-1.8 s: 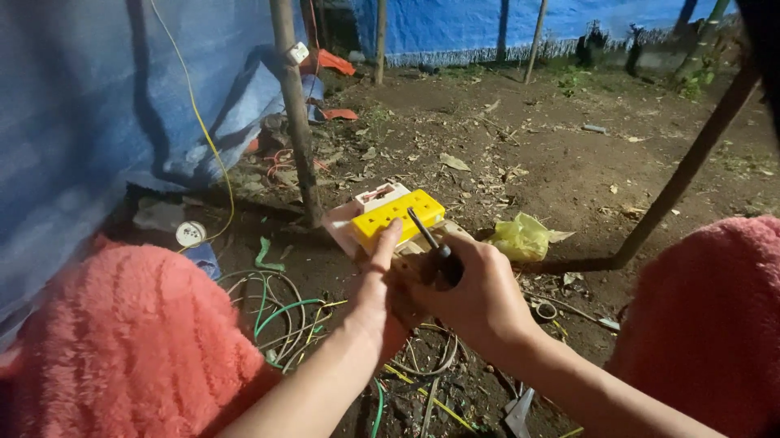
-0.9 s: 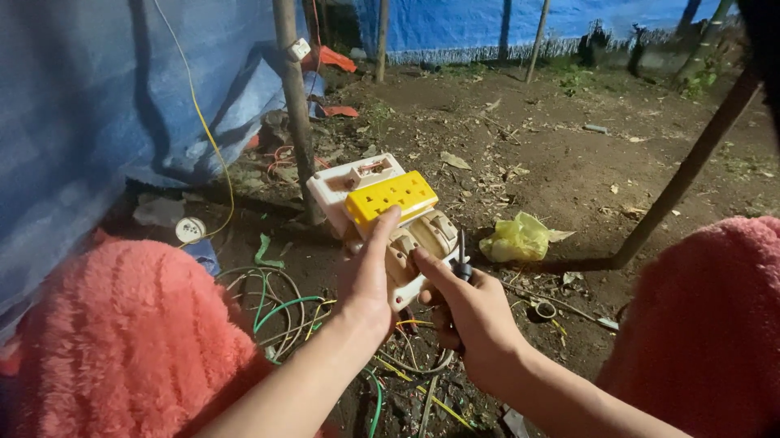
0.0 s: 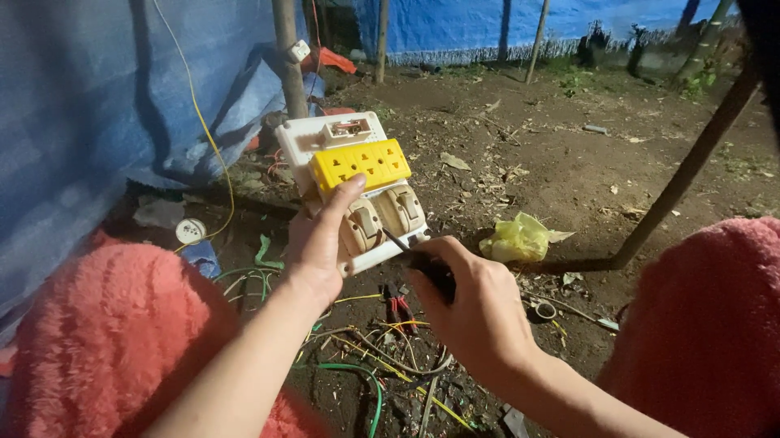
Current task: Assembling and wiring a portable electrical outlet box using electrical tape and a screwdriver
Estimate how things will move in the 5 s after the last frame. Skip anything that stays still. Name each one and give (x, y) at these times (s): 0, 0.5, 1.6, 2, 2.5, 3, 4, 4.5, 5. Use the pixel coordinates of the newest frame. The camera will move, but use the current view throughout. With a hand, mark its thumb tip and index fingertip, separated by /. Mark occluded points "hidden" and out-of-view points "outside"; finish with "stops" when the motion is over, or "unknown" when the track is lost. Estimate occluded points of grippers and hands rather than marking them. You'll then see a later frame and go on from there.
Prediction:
white outlet board with yellow socket: (353, 190) (363, 194) (385, 227) (394, 233) (402, 246) (405, 244) (408, 238) (379, 219) (359, 210)
black-handled screwdriver: (423, 263) (422, 261) (425, 282) (428, 290) (431, 306) (436, 305) (431, 308) (430, 284) (437, 276)
left hand: (362, 187)/(348, 177) (375, 196)/(359, 177) (393, 235)/(376, 217) (400, 248)/(391, 237) (407, 263)/(393, 253) (410, 264)/(402, 243) (409, 263)/(401, 241) (386, 224)/(377, 211) (358, 202)/(355, 206)
right hand: (419, 282)/(422, 258) (421, 278)/(417, 251) (436, 292)/(405, 269) (431, 307)/(444, 308) (439, 322)/(449, 325) (430, 317)/(440, 333) (442, 292)/(424, 309) (435, 269)/(424, 290) (432, 263)/(419, 277)

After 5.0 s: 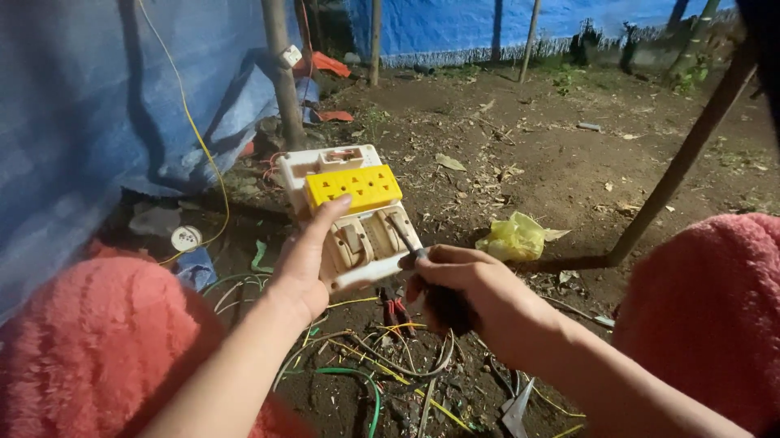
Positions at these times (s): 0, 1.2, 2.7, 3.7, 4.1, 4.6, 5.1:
white outlet board with yellow socket: (351, 213) (387, 215) (404, 203) (360, 173) (367, 177) (396, 218) (404, 224)
black-handled screwdriver: (429, 277) (482, 263) (465, 268) (422, 258) (430, 256) (439, 272) (438, 285)
left hand: (348, 205)/(347, 208) (383, 240)/(393, 223) (424, 245)/(427, 224) (366, 219)/(362, 198) (367, 228)/(363, 195) (379, 265)/(391, 252) (384, 271)/(395, 235)
right hand: (424, 264)/(412, 278) (444, 247)/(432, 260) (431, 285)/(436, 279) (412, 281)/(406, 263) (435, 279)/(423, 259) (444, 281)/(455, 271) (437, 293)/(435, 303)

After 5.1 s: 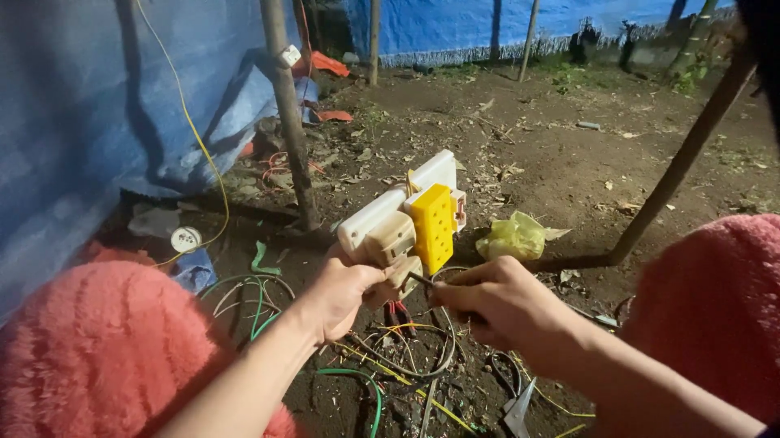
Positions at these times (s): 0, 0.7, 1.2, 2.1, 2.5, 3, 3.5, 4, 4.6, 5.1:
white outlet board with yellow socket: (405, 227) (355, 212) (336, 152) (334, 175) (338, 180) (362, 202) (384, 225) (324, 297) (361, 284) (344, 295)
black-handled screwdriver: (439, 288) (436, 294) (443, 292) (448, 265) (430, 250) (434, 266) (441, 290) (431, 377) (364, 342) (356, 354)
left hand: (385, 274)/(396, 238) (356, 231)/(357, 220) (343, 196)/(335, 159) (333, 205)/(338, 173) (331, 219)/(343, 197) (354, 240)/(362, 230) (370, 264)/(379, 254) (328, 295)/(333, 284) (329, 296)/(338, 297) (328, 298)/(330, 308)
right hand: (437, 296)/(436, 305) (423, 311)/(432, 304) (441, 267)/(426, 287) (446, 237)/(413, 244) (427, 272)/(416, 247) (446, 274)/(421, 254) (440, 294)/(434, 301) (433, 361)/(425, 377) (384, 326)/(371, 336) (493, 414)/(508, 407)

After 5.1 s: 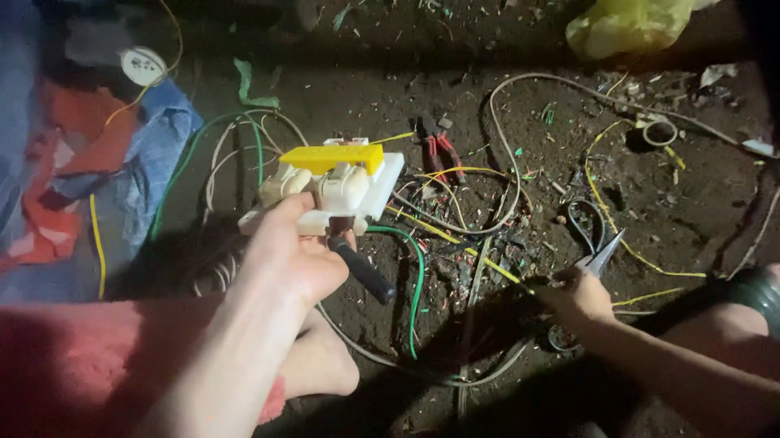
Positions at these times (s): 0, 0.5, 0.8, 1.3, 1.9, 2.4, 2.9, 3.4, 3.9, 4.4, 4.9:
white outlet board with yellow socket: (329, 183) (341, 180) (344, 185) (345, 185) (350, 183) (348, 184) (351, 186) (350, 187) (352, 190) stops
black-handled screwdriver: (356, 265) (364, 261) (371, 267) (372, 268) (377, 268) (375, 267) (379, 270) (378, 271) (380, 274) stops
left hand: (302, 192)/(312, 202) (310, 192)/(319, 204) (314, 205)/(328, 202) (316, 204)/(331, 203) (320, 204)/(332, 202) (317, 205)/(330, 204) (319, 207)/(331, 208) (319, 208)/(333, 208) (322, 211)/(337, 211) (321, 213)/(336, 213) (327, 214)/(343, 212)
right hand: (539, 294)/(560, 282) (512, 279)/(520, 281) (556, 258)/(562, 252) (541, 260)/(542, 255) (490, 283)/(497, 285) (490, 300)/(507, 302) (493, 292)/(505, 293) (526, 267)/(521, 249) (527, 243)/(526, 237) (590, 222)/(595, 210) (625, 203)/(637, 200)

